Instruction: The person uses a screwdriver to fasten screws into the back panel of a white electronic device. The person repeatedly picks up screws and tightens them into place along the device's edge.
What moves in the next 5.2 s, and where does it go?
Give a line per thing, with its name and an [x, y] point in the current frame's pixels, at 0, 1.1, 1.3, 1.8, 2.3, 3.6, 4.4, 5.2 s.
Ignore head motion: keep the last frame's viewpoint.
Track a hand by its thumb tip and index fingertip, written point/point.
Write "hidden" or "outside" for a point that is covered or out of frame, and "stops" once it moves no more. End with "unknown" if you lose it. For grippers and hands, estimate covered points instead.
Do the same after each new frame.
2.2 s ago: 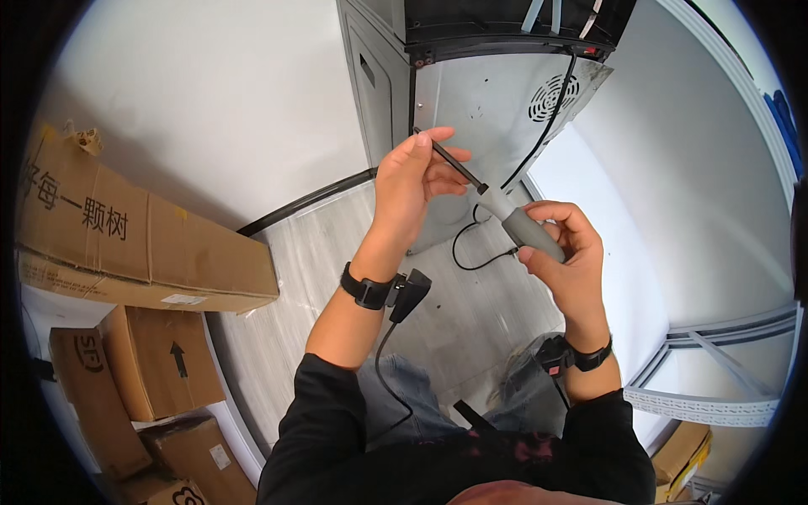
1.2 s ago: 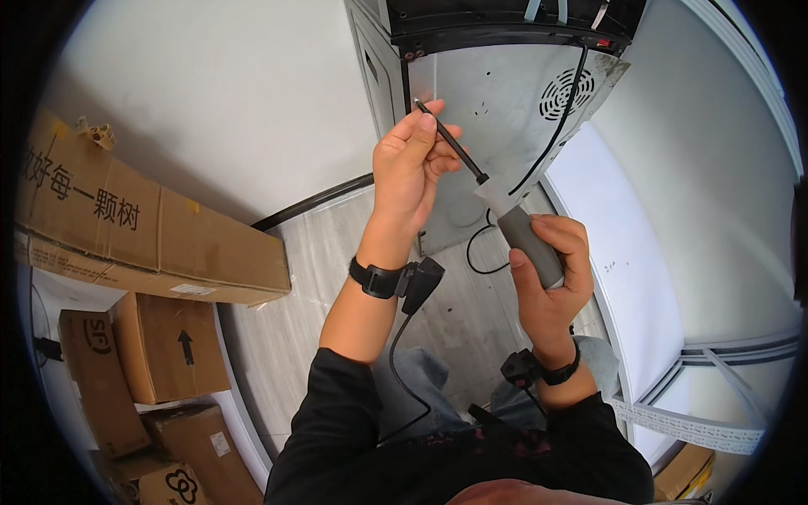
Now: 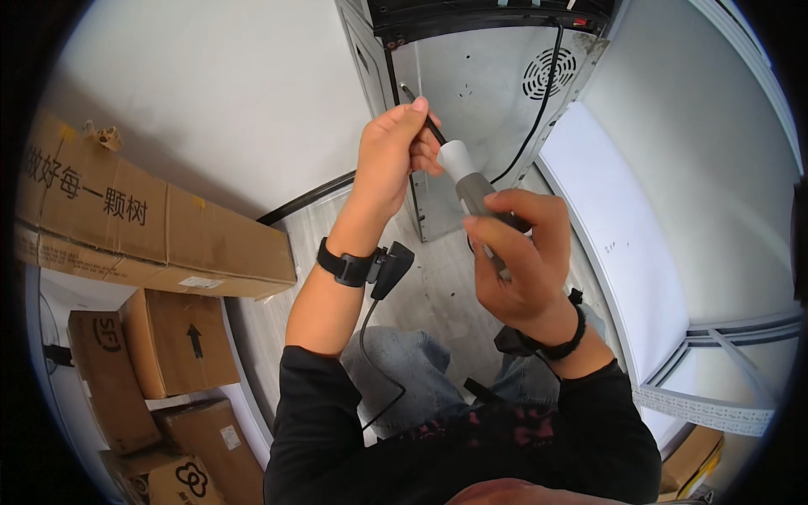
gray-handled screwdriver: [457, 160] [465, 156] [466, 152] [460, 159] [468, 154] [467, 160] [470, 162] [474, 164]
left hand: [419, 103]/[438, 124] [429, 96]/[442, 120] [428, 92]/[441, 117] [430, 93]/[440, 118] [427, 96]/[440, 118] [421, 101]/[437, 110] [394, 94]/[426, 94] [395, 92]/[415, 85]
right hand: [478, 241]/[476, 220] [477, 228]/[515, 194] [477, 221]/[499, 201] [491, 231]/[488, 214] [491, 217]/[527, 187] [485, 234]/[525, 200] [505, 226]/[506, 208] [517, 229]/[508, 221]

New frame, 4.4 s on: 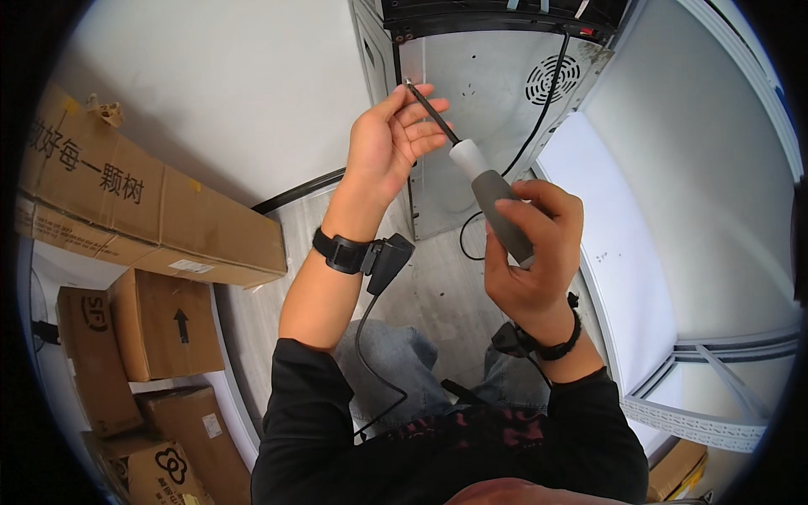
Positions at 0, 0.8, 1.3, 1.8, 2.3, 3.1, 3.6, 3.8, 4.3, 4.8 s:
gray-handled screwdriver: [470, 158] [473, 161] [477, 161] [589, 195] [635, 255] [629, 282] [608, 212] [541, 190] [465, 200] [463, 201]
small metal screw: [408, 82] [407, 82] [408, 82] [502, 136] hidden hidden hidden hidden hidden hidden
left hand: [398, 87]/[430, 90] [399, 86]/[420, 80] [401, 90]/[424, 80] [497, 133]/[516, 138] [592, 211]/[593, 213] [576, 247]/[581, 240] [540, 208]/[535, 214] [453, 169]/[470, 170] [423, 140]/[444, 143] [422, 137]/[441, 137]
right hand: [500, 224]/[503, 205] [512, 229]/[503, 219] [514, 226]/[508, 216] [609, 236]/[629, 222] [651, 272]/[653, 270] [639, 300]/[638, 301] [638, 235]/[640, 226] [577, 223]/[591, 206] [475, 251]/[497, 237] [471, 253]/[494, 239]

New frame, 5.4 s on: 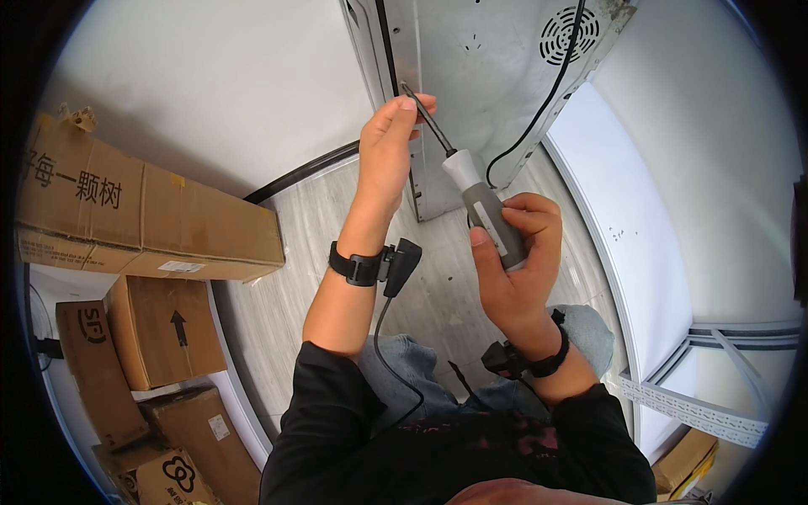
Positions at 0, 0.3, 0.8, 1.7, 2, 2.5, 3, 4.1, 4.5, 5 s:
left hand: [408, 100]/[432, 101] [409, 99]/[433, 101] [420, 100]/[436, 121] [431, 99]/[429, 136] [433, 105]/[429, 144] [433, 108]/[439, 134] [425, 105]/[438, 129] [427, 108]/[441, 117] [430, 110]/[444, 106] [395, 98]/[427, 88]
right hand: [475, 233]/[508, 215] [477, 233]/[509, 214] [468, 230]/[482, 221] [482, 230]/[522, 205] [477, 236]/[526, 203] [476, 226]/[511, 204] [472, 234]/[498, 211] [478, 232]/[519, 199] [481, 226]/[512, 200] [491, 228]/[507, 214]

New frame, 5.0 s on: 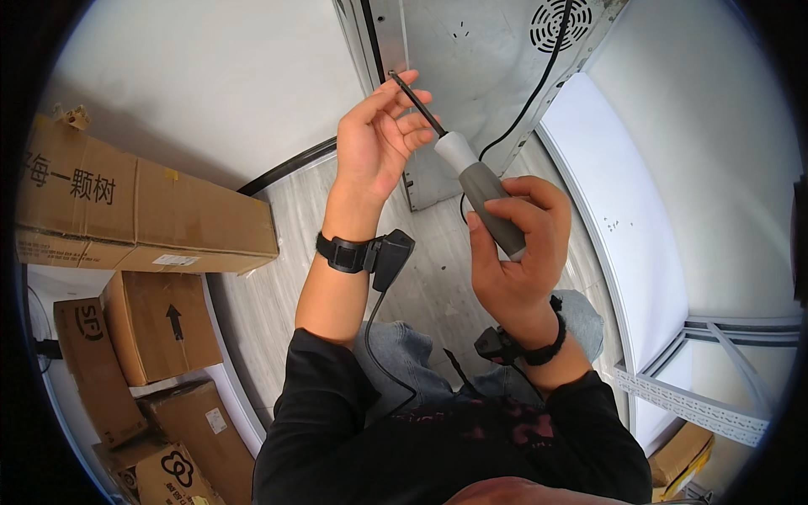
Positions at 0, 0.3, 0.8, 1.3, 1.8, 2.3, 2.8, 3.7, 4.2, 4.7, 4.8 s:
gray-handled screwdriver: [456, 151] [456, 156] [580, 159] [638, 237] [625, 281] [632, 272] [587, 160] [455, 180] [461, 179] [453, 180] [449, 181]
small metal screw: [390, 73] [385, 77] [465, 104] hidden hidden hidden hidden hidden hidden hidden hidden
left hand: [383, 86]/[416, 75] [377, 84]/[407, 80] [457, 100]/[476, 99] [597, 192]/[596, 195] [595, 224]/[593, 219] [591, 226]/[592, 221] [502, 135]/[518, 137] [405, 118]/[428, 122] stops
right hand: [479, 215]/[494, 201] [480, 219]/[494, 207] [613, 207]/[634, 190] [654, 255]/[659, 251] [635, 298]/[636, 297] [642, 291]/[643, 290] [624, 182]/[626, 173] [472, 234]/[496, 219] [487, 222]/[504, 211] [478, 226]/[494, 216] [466, 232]/[482, 222]

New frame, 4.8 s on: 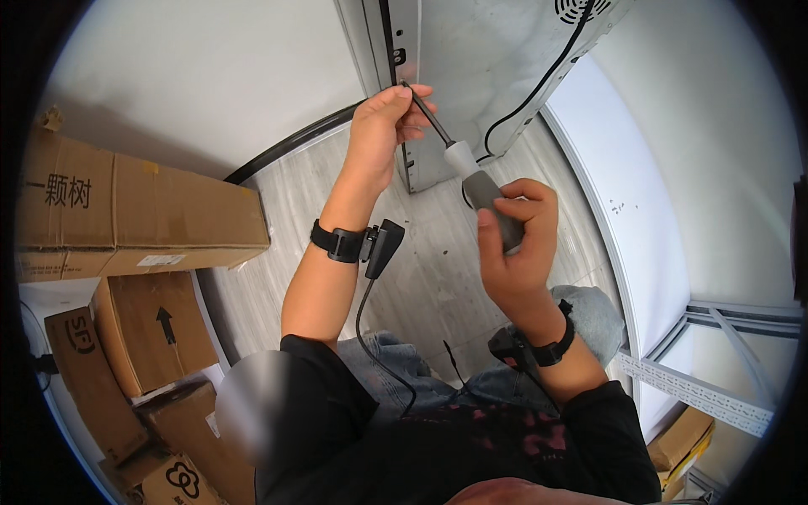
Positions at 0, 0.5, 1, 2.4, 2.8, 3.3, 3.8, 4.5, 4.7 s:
gray-handled screwdriver: [461, 159] [459, 156] [465, 156] [465, 163] [466, 160] [465, 165] [468, 165] [603, 172] [640, 199]
small metal screw: [404, 83] [403, 84] [407, 83] [406, 82] [403, 82] [402, 81] [397, 83] [479, 98] hidden
left hand: [407, 88]/[427, 94] [417, 90]/[430, 97] [423, 87]/[435, 88] [428, 92]/[434, 87] [424, 92]/[431, 87] [422, 96]/[430, 85] [394, 84]/[430, 83] [502, 96]/[519, 96] [538, 135]/[552, 141]
right hand: [482, 215]/[502, 205] [478, 219]/[513, 179] [482, 219]/[514, 181] [477, 225]/[505, 184] [484, 221]/[513, 179] [481, 214]/[501, 175] [494, 210]/[500, 175] [638, 205]/[630, 182] [670, 219]/[660, 204]

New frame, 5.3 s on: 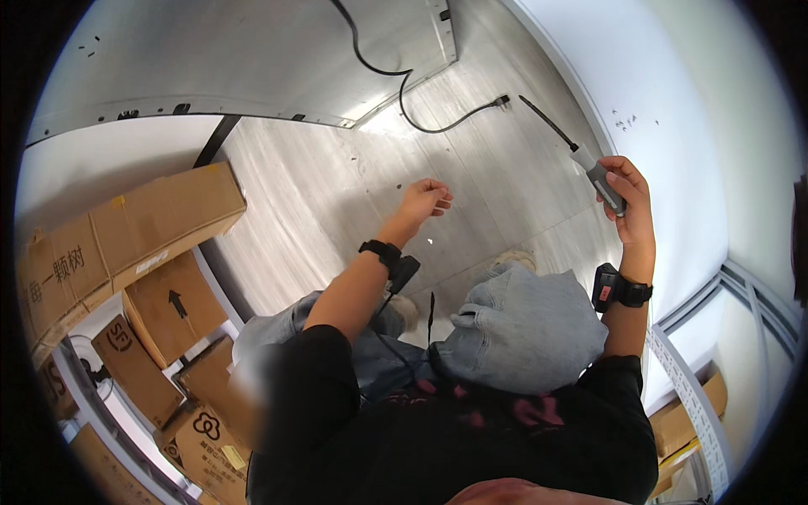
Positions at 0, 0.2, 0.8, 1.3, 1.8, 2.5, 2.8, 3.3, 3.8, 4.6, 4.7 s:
gray-handled screwdriver: [583, 158] [554, 138] [550, 154] [544, 146] [637, 178] [648, 187] [644, 148] [403, 94] [380, 147] [357, 140] [357, 139]
left hand: [443, 187]/[446, 189] [421, 179]/[422, 178] [411, 118]/[402, 122] [409, 139]/[405, 137] [598, 140]/[596, 135] [618, 148]/[621, 142] [557, 127]/[557, 126] [306, 84]/[334, 68] [318, 81]/[342, 71] [301, 77]/[320, 64] [301, 78]/[320, 65]
right hand: [612, 176]/[603, 163] [579, 153]/[573, 143] [568, 171]/[566, 162] [563, 161]/[560, 153] [644, 201]/[640, 192] [653, 209]/[649, 201] [649, 184]/[652, 165] [456, 123]/[441, 91] [405, 187]/[402, 157] [388, 167]/[380, 151] [390, 166]/[380, 150]

